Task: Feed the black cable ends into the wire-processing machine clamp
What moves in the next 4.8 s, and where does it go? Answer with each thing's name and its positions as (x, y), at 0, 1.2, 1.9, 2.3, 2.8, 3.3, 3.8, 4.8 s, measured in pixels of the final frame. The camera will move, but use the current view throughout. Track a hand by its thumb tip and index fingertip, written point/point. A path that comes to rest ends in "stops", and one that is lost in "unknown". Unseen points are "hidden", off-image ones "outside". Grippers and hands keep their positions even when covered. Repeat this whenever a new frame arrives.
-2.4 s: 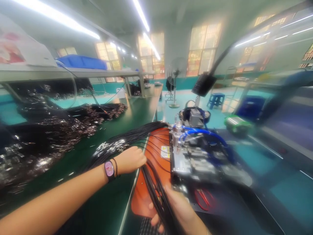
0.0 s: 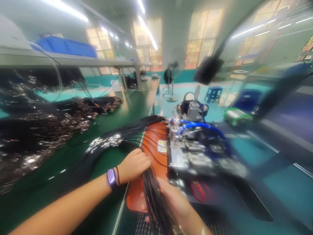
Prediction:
bundle of black cables: (143, 164) (146, 151) (150, 155) (151, 156) (151, 157) (150, 158) (152, 155) (154, 154)
left hand: (150, 165)/(150, 166) (164, 181)/(166, 182) (169, 182)/(174, 183) (171, 187)/(175, 185) (171, 193)/(177, 182) (172, 194)/(174, 185) (171, 184)/(181, 179) (171, 182)/(179, 180)
right hand: (158, 182)/(148, 183) (174, 193)/(178, 198) (180, 188)/(183, 189) (183, 191)/(181, 189) (185, 192)/(181, 190) (183, 187)/(178, 190) (185, 181)/(186, 188) (186, 183)/(186, 183)

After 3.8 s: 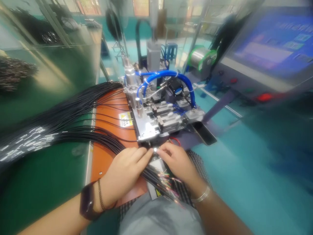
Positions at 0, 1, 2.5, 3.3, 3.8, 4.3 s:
left hand: (143, 161)/(153, 151) (143, 158)/(152, 152) (142, 157)/(155, 150) (137, 161)/(142, 159) (138, 165)/(142, 163) (141, 159)/(148, 152)
right hand: (158, 150)/(160, 156) (159, 150)/(159, 150) (160, 148)/(159, 149) (160, 149)/(159, 150) (162, 169)/(153, 172) (159, 158)/(153, 156)

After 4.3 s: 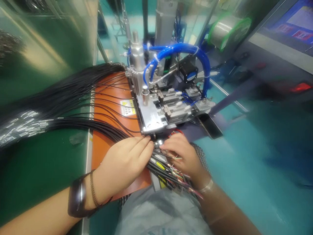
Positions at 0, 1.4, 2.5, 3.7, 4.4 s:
bundle of black cables: (107, 130) (107, 132) (110, 133) (116, 129) (115, 129)
left hand: (146, 152)/(153, 145) (147, 154)/(147, 153) (148, 157)/(154, 150) (145, 149)/(160, 143) (140, 149)/(148, 144)
right hand: (166, 152)/(159, 149) (161, 149)/(161, 150) (159, 146)/(162, 152) (165, 141)/(164, 143) (163, 139)/(162, 141)

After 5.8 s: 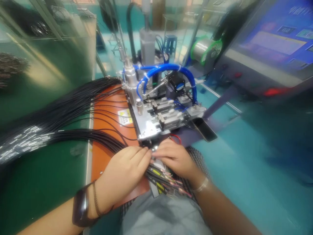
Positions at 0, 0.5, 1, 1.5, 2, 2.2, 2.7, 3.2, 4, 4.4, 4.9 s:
bundle of black cables: (106, 140) (106, 139) (107, 140) (107, 139) (109, 137) (110, 137) (112, 138) (112, 140) (104, 139) (104, 140) (106, 137)
left hand: (143, 161)/(150, 153) (141, 160)/(148, 156) (141, 160)/(144, 160) (139, 159)/(150, 151) (144, 157)/(155, 149) (144, 156)/(155, 149) (144, 156)/(156, 149) (144, 156)/(157, 147) (137, 163)/(144, 154) (137, 163)/(141, 161) (135, 157)/(142, 148)
right hand: (157, 157)/(150, 158) (159, 152)/(159, 152) (158, 152)/(155, 156) (156, 150)/(154, 152) (163, 148)/(162, 151) (162, 148)/(162, 151) (161, 147)/(160, 149) (160, 146)/(160, 150) (158, 145)/(160, 146) (163, 174)/(155, 177) (161, 154)/(158, 155)

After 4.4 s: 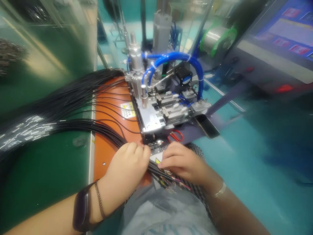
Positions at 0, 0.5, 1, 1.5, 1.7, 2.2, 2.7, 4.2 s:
bundle of black cables: (107, 132) (110, 129) (111, 132) (110, 133) (110, 133) (111, 132) (113, 130) (111, 133)
left hand: (140, 156)/(144, 154) (138, 149)/(145, 141) (144, 154)/(152, 147) (143, 157)/(145, 159) (147, 161)/(148, 157) (142, 153)/(159, 144) (142, 150)/(158, 142) (142, 157)/(148, 148)
right hand: (167, 167)/(159, 170) (165, 147)/(162, 148) (162, 148)/(161, 148) (161, 148)/(159, 149) (159, 149)/(156, 152) (163, 145)/(163, 148) (164, 143)/(164, 145) (162, 140)/(163, 142)

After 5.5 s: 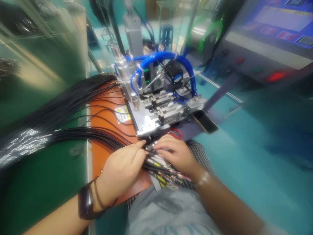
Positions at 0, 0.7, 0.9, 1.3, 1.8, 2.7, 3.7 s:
left hand: (140, 156)/(144, 152) (144, 156)/(148, 150) (143, 155)/(144, 153) (139, 156)/(141, 161) (139, 156)/(140, 161) (135, 156)/(152, 143) (140, 154)/(154, 145)
right hand: (158, 151)/(152, 150) (158, 148)/(160, 145) (159, 148)/(159, 150) (157, 148)/(155, 153) (153, 149)/(151, 146) (157, 145)/(160, 147) (162, 142)/(161, 144)

